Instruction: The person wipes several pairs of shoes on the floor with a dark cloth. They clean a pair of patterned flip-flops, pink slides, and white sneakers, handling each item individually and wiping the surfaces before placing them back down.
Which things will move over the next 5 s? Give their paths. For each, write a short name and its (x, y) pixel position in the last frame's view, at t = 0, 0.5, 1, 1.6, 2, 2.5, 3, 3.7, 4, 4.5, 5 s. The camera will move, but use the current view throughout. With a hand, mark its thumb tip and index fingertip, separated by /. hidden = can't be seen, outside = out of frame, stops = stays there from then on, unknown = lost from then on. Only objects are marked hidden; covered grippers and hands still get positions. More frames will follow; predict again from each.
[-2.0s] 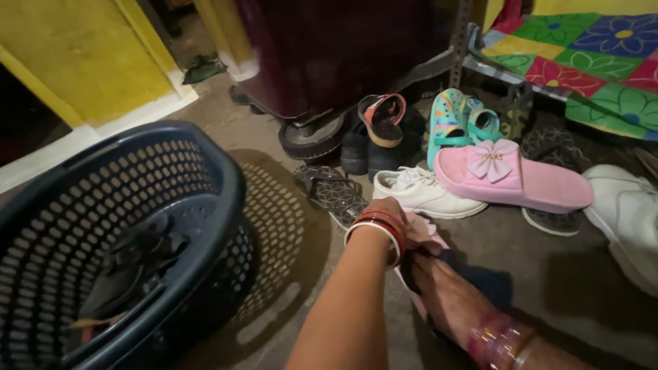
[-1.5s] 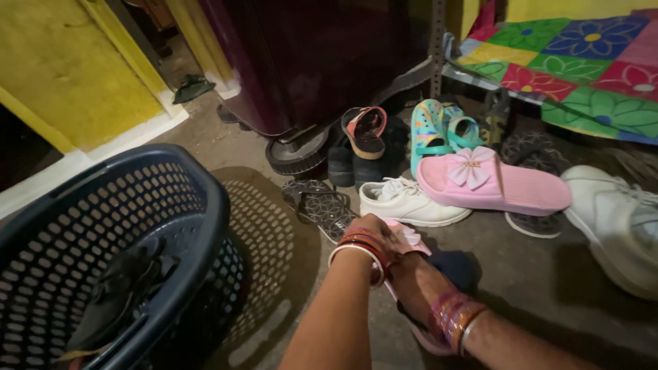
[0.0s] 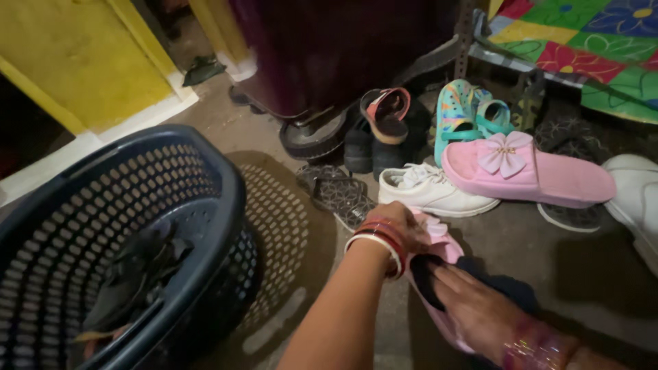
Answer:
pink slide with bow: (437, 262) (437, 261) (437, 265) (434, 264) (457, 274) (464, 274) (487, 280) (448, 249) (422, 240) (401, 237) (376, 238)
dark navy cloth: (478, 288) (484, 283) (480, 282) (486, 294) (540, 289) (534, 261) (523, 270) (513, 243) (487, 205) (451, 219) (394, 234)
left hand: (424, 253)/(411, 231) (426, 249)/(411, 228) (426, 243)/(415, 229) (426, 245)/(414, 228) (417, 244)/(417, 230) (439, 264)/(412, 237) (468, 285)/(421, 245) (471, 307)/(421, 242) (411, 274)/(397, 237) (398, 253)/(372, 226) (390, 246)/(372, 231)
right hand: (448, 308)/(426, 272) (445, 297)/(424, 270) (449, 296)/(426, 273) (468, 322)/(436, 289) (533, 265)/(538, 240) (543, 226)/(551, 205) (502, 250)/(520, 219) (521, 214)/(524, 189) (501, 176)/(497, 155) (453, 193)/(447, 187) (360, 206)/(377, 200)

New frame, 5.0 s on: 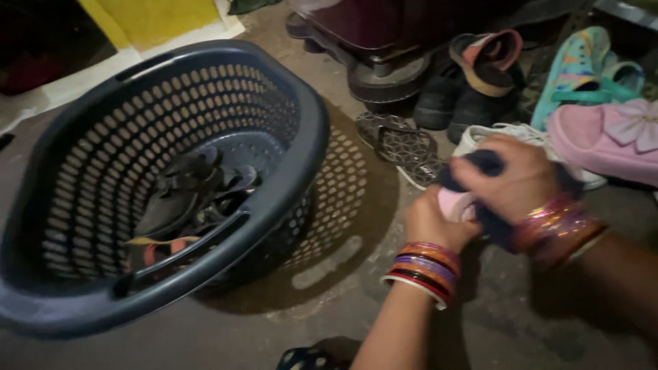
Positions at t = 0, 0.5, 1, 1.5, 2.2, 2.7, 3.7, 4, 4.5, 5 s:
pink slide with bow: (460, 203) (503, 209) (543, 194) (506, 209) (494, 206) (536, 184) (542, 187) (483, 208) (523, 191) (499, 201)
dark navy cloth: (493, 200) (555, 188) (514, 200) (562, 193) (542, 192) (483, 215) (484, 231) (533, 211) (492, 231) (559, 213)
left hand: (477, 214)/(454, 196) (479, 226)/(454, 203) (461, 219)/(443, 202) (478, 228)/(454, 200) (477, 224)/(454, 200) (470, 220)/(456, 196) (465, 219)/(453, 201) (477, 231)/(457, 198) (466, 232)/(454, 206) (475, 235)/(451, 212)
right hand: (457, 163)/(476, 160) (537, 153)/(553, 152) (428, 196)/(443, 187) (544, 152)/(564, 153) (525, 157)/(544, 152) (441, 176)/(455, 170) (441, 204)/(445, 190) (521, 183)/(514, 171) (462, 214)/(466, 198) (566, 169)/(582, 165)

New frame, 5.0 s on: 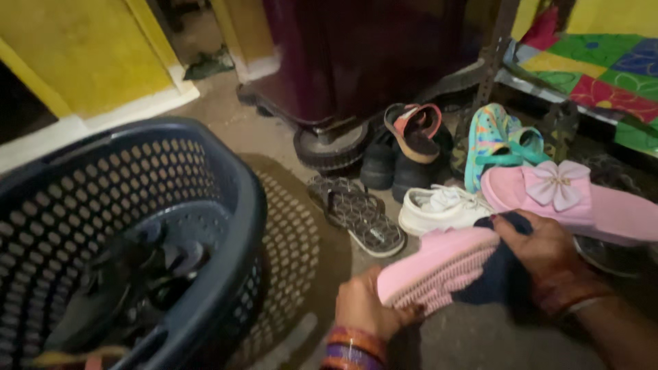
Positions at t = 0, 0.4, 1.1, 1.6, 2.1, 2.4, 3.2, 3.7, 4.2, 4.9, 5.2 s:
pink slide with bow: (440, 267) (446, 250) (349, 240) (381, 241) (392, 259) (370, 269) (390, 295) (419, 309) (364, 278) (407, 301) (350, 272)
dark navy cloth: (499, 265) (510, 240) (398, 272) (419, 229) (432, 252) (413, 282) (420, 288) (495, 335) (408, 321) (475, 315) (389, 280)
left hand: (423, 306)/(398, 281) (419, 309)/(391, 276) (426, 263)/(367, 212) (396, 266)/(374, 217) (406, 263)/(380, 232) (393, 256)/(358, 262) (365, 253)/(362, 253) (366, 247)/(360, 250) (365, 251)/(363, 252) (362, 246)/(356, 247) (355, 245)/(352, 249)
right hand: (496, 223)/(509, 217) (508, 184)/(523, 185) (352, 242)/(360, 222) (399, 168)/(398, 176) (408, 203)/(415, 187) (400, 226)/(410, 215) (388, 238)/(391, 227) (498, 290)/(503, 286) (395, 258)/(387, 240) (480, 267)/(477, 256) (377, 238)/(387, 202)

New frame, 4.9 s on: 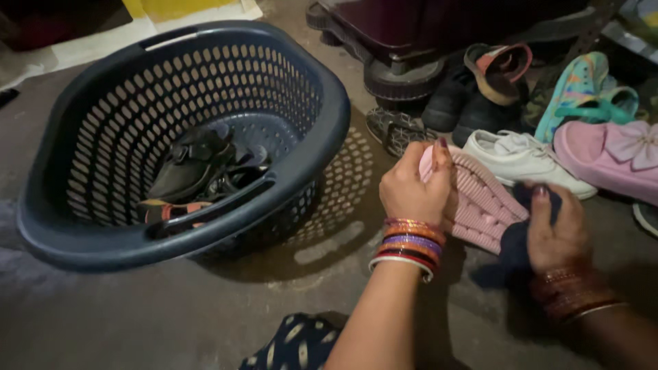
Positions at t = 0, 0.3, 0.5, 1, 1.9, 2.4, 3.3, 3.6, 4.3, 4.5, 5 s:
pink slide with bow: (473, 202) (426, 173) (449, 190) (465, 201) (477, 194) (494, 161) (485, 234) (491, 247) (473, 252) (467, 255) (478, 261)
dark navy cloth: (519, 242) (463, 181) (481, 214) (521, 244) (530, 257) (564, 276) (590, 263) (595, 238) (563, 241) (543, 226) (545, 234)
left hand: (444, 150)/(434, 154) (438, 148)/(429, 155) (426, 144)/(418, 156) (426, 150)/(416, 146) (445, 166)/(416, 149) (538, 191)/(531, 148) (519, 239)/(481, 209) (531, 226)/(503, 223) (531, 300)/(519, 257) (529, 300)/(511, 261) (532, 304)/(523, 258)
right hand: (538, 201)/(537, 193) (462, 143)/(480, 113) (482, 189)/(501, 174) (530, 210)/(536, 195) (533, 230)/(544, 229) (556, 274)/(549, 242) (580, 287)/(587, 245) (579, 226)/(594, 191) (540, 264)/(535, 221) (512, 221)/(506, 196) (535, 232)/(533, 202)

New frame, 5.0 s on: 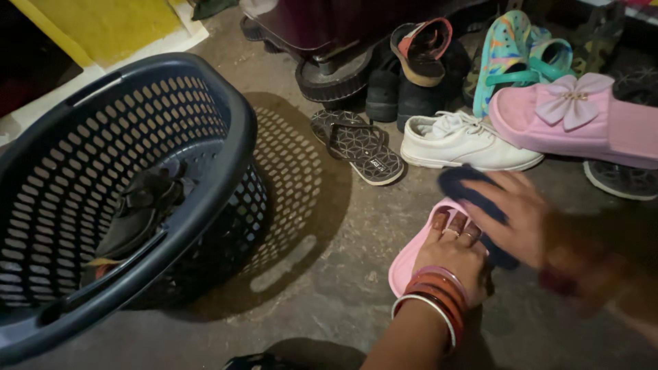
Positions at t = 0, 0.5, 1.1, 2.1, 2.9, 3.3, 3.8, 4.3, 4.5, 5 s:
pink slide with bow: (432, 247) (440, 241) (424, 218) (402, 224) (409, 227) (401, 222) (412, 224) (411, 220) (427, 220) (420, 214)
dark navy cloth: (481, 211) (469, 187) (491, 200) (491, 199) (485, 195) (485, 199) (486, 194) (484, 196) (443, 181) (493, 207)
left hand: (486, 282)/(475, 236) (484, 279)/(472, 227) (464, 253)/(461, 214) (448, 260)/(444, 227) (458, 258)/(454, 233) (455, 256)/(441, 225) (456, 254)/(445, 227) (457, 251)/(442, 224) (458, 251)/(444, 224) (449, 255)/(444, 221)
right hand: (471, 210)/(466, 179) (403, 176)/(412, 178) (477, 196)/(461, 173) (449, 206)/(440, 179) (439, 202)/(429, 177) (434, 201)/(429, 175) (429, 181)/(431, 166) (439, 175)/(436, 162) (416, 167)/(424, 161) (473, 219)/(469, 185)

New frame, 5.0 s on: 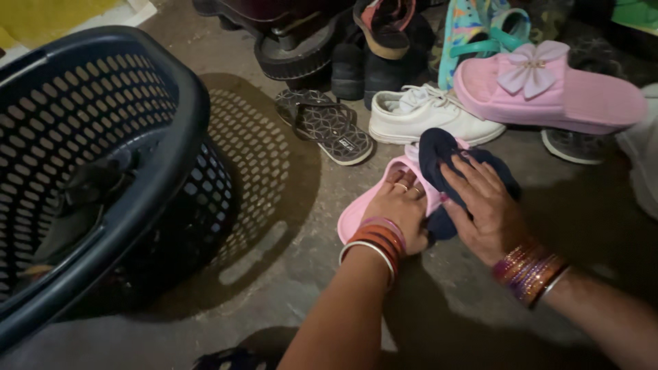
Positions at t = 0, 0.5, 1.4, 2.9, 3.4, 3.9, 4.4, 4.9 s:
pink slide with bow: (393, 193) (385, 200) (384, 200) (406, 188) (407, 190) (415, 189) (376, 208) (318, 176)
dark navy cloth: (463, 180) (420, 171) (435, 168) (484, 191) (501, 169) (523, 190) (530, 200) (523, 201)
left hand: (422, 231)/(417, 198) (427, 227)/(418, 204) (428, 227)/(420, 200) (432, 228)/(422, 204) (436, 216)/(421, 199) (436, 226)/(431, 198) (408, 216)/(386, 205) (352, 160)/(330, 170)
right hand: (444, 194)/(439, 159) (378, 155)/(387, 148) (371, 153)/(380, 138) (492, 186)/(482, 163) (481, 160)/(460, 146) (495, 205)/(486, 169) (504, 210)/(514, 173) (493, 218)/(504, 177)

